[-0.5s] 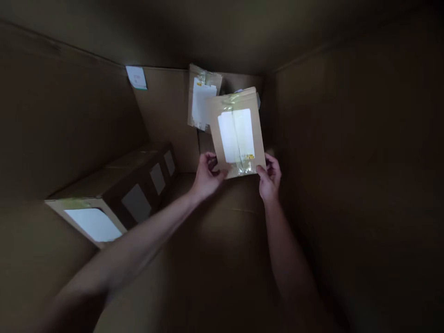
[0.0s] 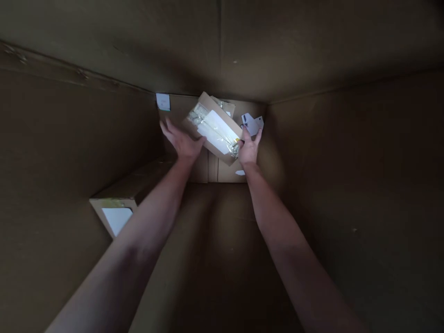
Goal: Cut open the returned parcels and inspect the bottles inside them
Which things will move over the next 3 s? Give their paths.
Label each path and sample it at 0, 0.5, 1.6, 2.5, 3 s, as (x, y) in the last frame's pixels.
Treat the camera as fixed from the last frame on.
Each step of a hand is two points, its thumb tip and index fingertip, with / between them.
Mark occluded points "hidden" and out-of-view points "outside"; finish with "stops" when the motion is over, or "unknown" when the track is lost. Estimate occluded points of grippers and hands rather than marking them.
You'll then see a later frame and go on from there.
taped cardboard parcel with white label: (216, 130) (232, 146) (124, 238) (124, 246) (138, 248)
left hand: (209, 140)/(178, 119) (201, 160)/(192, 151) outside/(48, 292) (130, 250)/(98, 221) (210, 164)/(203, 152)
right hand: (238, 139)/(244, 126) (245, 165)/(251, 148) (67, 268)/(118, 205) (224, 182)/(233, 168) unknown

